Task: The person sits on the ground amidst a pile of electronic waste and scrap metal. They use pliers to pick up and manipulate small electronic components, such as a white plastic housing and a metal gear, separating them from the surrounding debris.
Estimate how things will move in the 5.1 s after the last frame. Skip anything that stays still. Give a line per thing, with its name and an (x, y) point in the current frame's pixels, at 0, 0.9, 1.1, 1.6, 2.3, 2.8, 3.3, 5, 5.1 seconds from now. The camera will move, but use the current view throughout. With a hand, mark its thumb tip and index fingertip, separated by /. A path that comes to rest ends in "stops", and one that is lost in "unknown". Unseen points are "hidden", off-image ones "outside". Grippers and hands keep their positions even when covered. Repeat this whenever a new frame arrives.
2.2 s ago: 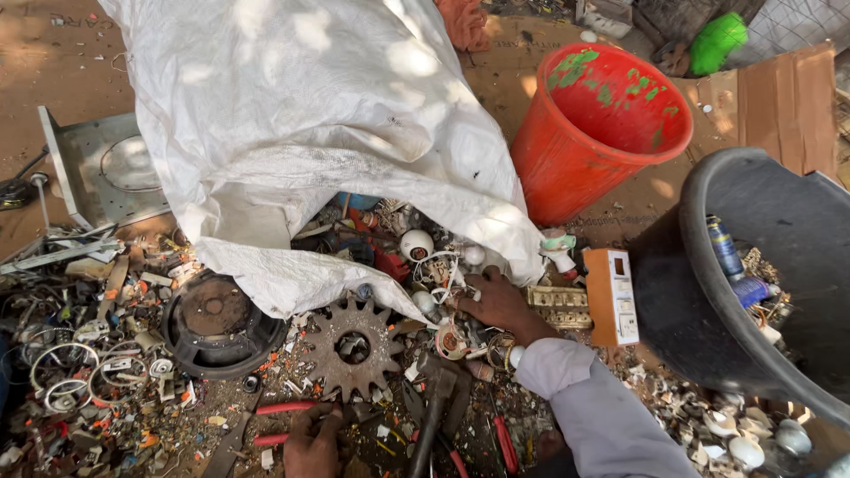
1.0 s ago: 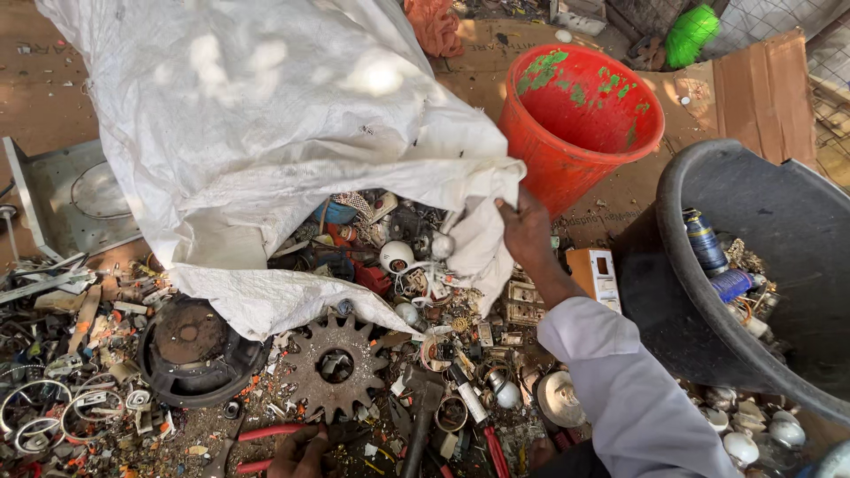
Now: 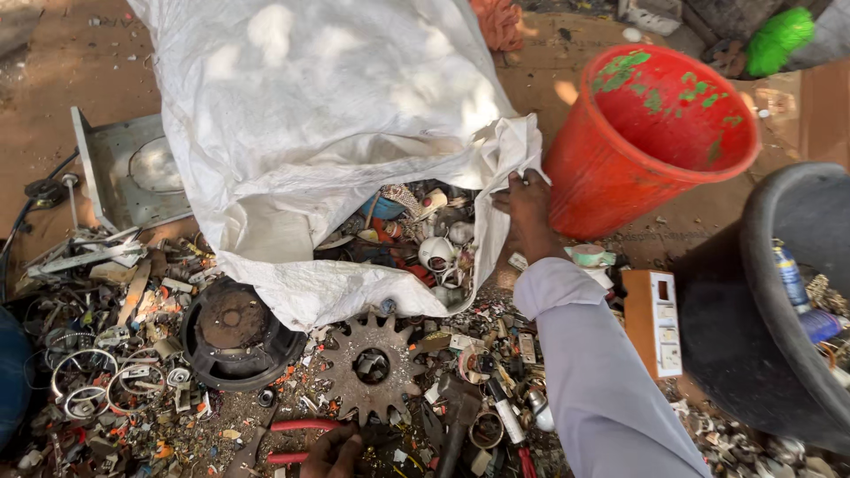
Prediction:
metal hammer: (454, 428) (454, 428) (454, 428) (454, 428) (457, 411) (450, 404) (410, 396) outside outside
small white plastic component: hidden hidden (503, 306) (418, 463) (344, 407) (347, 403) (349, 405) (321, 401) (321, 399)
left hand: (354, 438)/(351, 432) (361, 439)/(361, 432) (352, 439)/(350, 431) outside/(407, 453) (345, 423)/(341, 397) (345, 421)/(336, 390) (343, 419)/(341, 391) (319, 413)/(326, 384) (322, 413)/(328, 386)
right hand: (513, 171)/(514, 170) (513, 341)/(502, 312) (504, 340)/(500, 314) outside/(421, 439) outside/(447, 464) (442, 476)/(441, 446) (397, 454)/(405, 425) outside (382, 433)/(385, 419)

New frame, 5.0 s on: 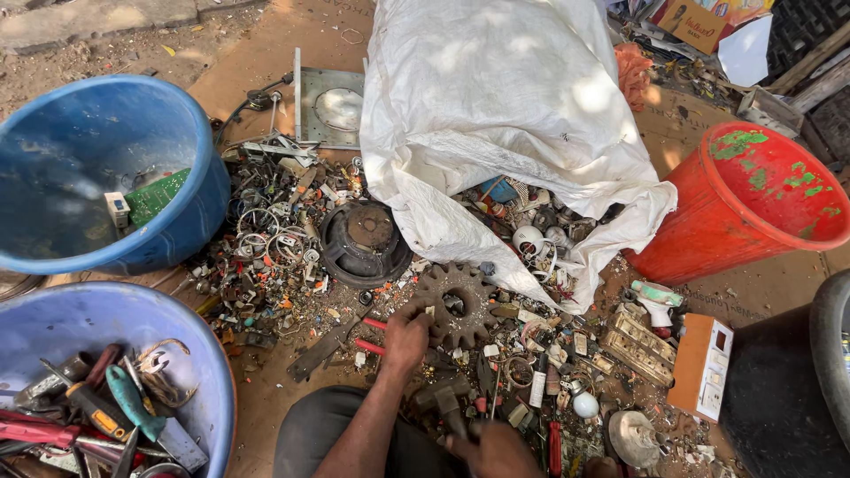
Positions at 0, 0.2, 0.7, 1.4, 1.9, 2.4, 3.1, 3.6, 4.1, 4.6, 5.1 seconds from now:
metal hammer: (453, 417) (459, 429) (459, 429) (459, 429) (468, 429) (490, 371) (492, 350) (499, 350) (493, 353) (493, 348) (497, 341)
small white plastic component: (429, 313) (427, 314) (432, 318) (439, 327) (448, 326) (447, 326) hidden hidden hidden hidden hidden
left hand: (427, 320)/(434, 303) (426, 323)/(433, 308) (433, 323)/(435, 307) (445, 335)/(439, 311) (443, 335)/(441, 304) (441, 336)/(436, 297) (444, 331)/(440, 291) (435, 336)/(438, 297) (432, 330)/(440, 311) (440, 333)/(439, 318) (433, 328)/(438, 308)
right hand: (456, 432)/(470, 440) (466, 357)/(469, 350) (653, 442)/(657, 433) (546, 468)/(556, 453) (468, 445)/(475, 432) (485, 401)/(498, 374) (484, 368)/(496, 348) (488, 366)/(499, 359) (485, 376)/(484, 374) (484, 372)/(490, 357) (490, 364)/(491, 364)

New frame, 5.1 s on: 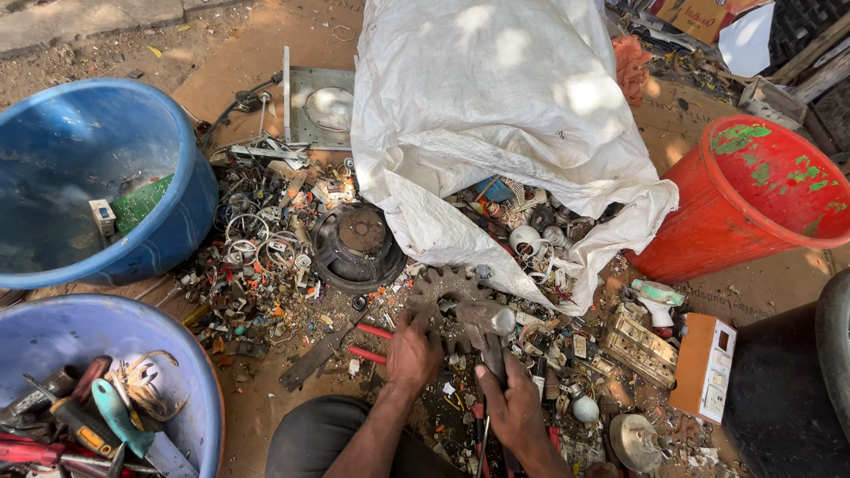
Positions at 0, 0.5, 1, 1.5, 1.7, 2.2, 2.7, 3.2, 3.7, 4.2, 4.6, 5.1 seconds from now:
metal hammer: (490, 348) (489, 368) (477, 359) (483, 355) (498, 363) (506, 359) (457, 427) outside stops
small white plastic component: hidden hidden hidden hidden hidden hidden hidden (481, 406) (507, 456) (497, 439) (489, 416) (485, 419)
left hand: (426, 335)/(431, 315) (436, 337)/(437, 324) (430, 339)/(445, 331) (429, 340)/(443, 328) (433, 339)/(443, 329) (429, 331)/(437, 321) (434, 339)/(441, 329) (480, 395)/(484, 387) (509, 466)/(508, 467) (480, 442)/(483, 418) (482, 425)/(484, 417) (483, 428)/(483, 418)
right hand: (483, 372)/(485, 371) (480, 387)/(479, 385) (475, 381)/(487, 367) (480, 380)/(488, 362) (487, 382)/(496, 366) (496, 384)/(496, 381) (451, 448)/(455, 454) (490, 458)/(492, 431) (521, 467)/(511, 451) (517, 444)/(504, 434) (499, 417)/(488, 408) (491, 428)/(491, 411)

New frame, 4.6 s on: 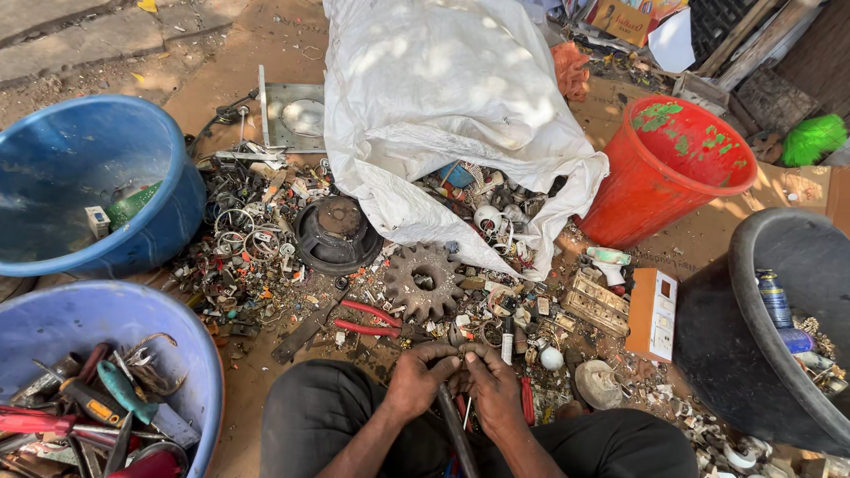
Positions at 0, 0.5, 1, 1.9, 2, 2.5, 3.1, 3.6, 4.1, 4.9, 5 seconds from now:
right hand: (470, 356)/(460, 351) (463, 364)/(462, 351) (469, 371)/(465, 359) (465, 366)/(459, 358) (465, 366)/(459, 358) (468, 364)/(462, 355) (461, 372)/(460, 357) (466, 365)/(461, 353) (471, 360)/(460, 358) stops

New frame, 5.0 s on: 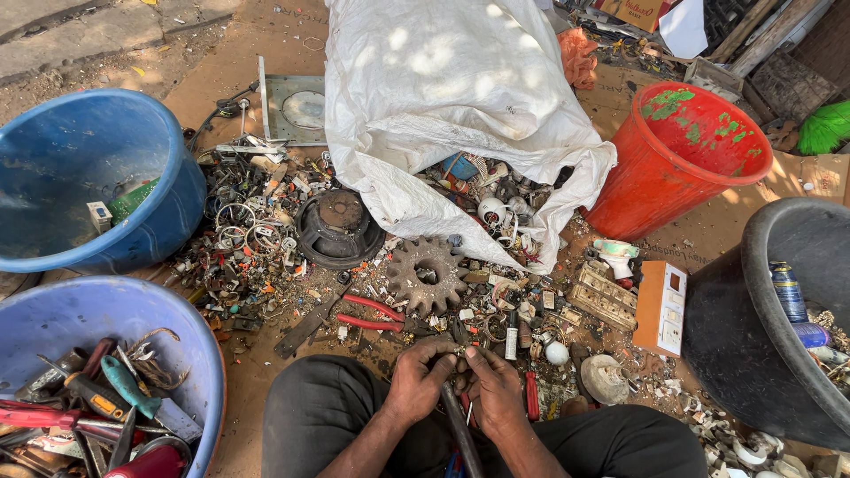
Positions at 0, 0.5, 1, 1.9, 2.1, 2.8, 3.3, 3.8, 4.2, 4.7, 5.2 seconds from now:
metal hammer: (453, 409) (453, 409) (438, 373) (476, 320) (463, 349) (448, 398) (448, 398) (448, 398) (441, 387) (452, 386) (459, 318)
small white plastic component: (461, 353) (462, 351) (412, 297) hidden hidden hidden hidden hidden hidden hidden hidden
left hand: (449, 357)/(455, 350) (452, 356)/(453, 342) (411, 296)/(412, 290) (407, 293)/(408, 291) (404, 288)/(403, 286) (395, 278)/(390, 273) (417, 293)/(418, 287) (423, 299)/(421, 290) (421, 303)/(425, 297) (417, 301)/(417, 297) (417, 302)/(416, 296)
right hand: (472, 352)/(461, 353) (468, 351)/(459, 352) (434, 391)/(450, 362) (465, 339)/(484, 305) (452, 361)/(468, 337) (432, 291)/(428, 282) (609, 367)/(615, 356) unknown

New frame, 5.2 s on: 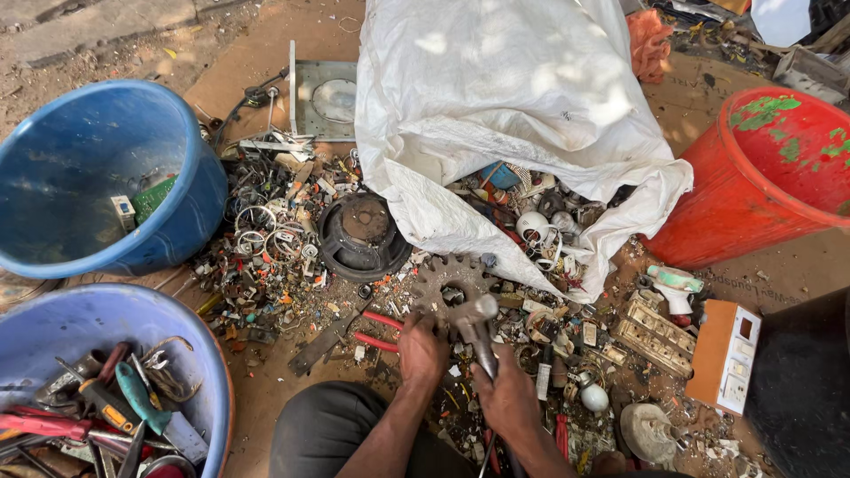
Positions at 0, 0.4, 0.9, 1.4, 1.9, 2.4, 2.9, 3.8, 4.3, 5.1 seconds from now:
metal hammer: (481, 343) (474, 343) (486, 339) (494, 337) (499, 341) (499, 346) (503, 353) (454, 425) (469, 454) (469, 454)
small white plastic component: hidden hidden hidden hidden hidden hidden hidden (469, 359) (466, 390) (458, 370)
red and black handled pliers: (494, 425) (494, 425) (494, 425) (494, 425) (494, 425) (494, 425) (494, 425) (494, 425) (494, 425) outside
left hand: (435, 328)/(435, 319) (431, 330)/(437, 322) (435, 331)/(440, 327) (433, 328)/(438, 319) (434, 332)/(438, 320) (435, 333)/(440, 329) (439, 333)/(441, 326) (460, 352)/(462, 336) (449, 386)/(462, 371) (443, 375)/(454, 363)
right hand: (476, 368)/(494, 355) (476, 365)/(491, 353) (478, 362)/(490, 351) (484, 359)/(495, 345) (490, 360)/(506, 344) (484, 362)/(499, 346) (485, 364)/(501, 351) (447, 447)/(463, 438) (513, 436)/(524, 432) outside

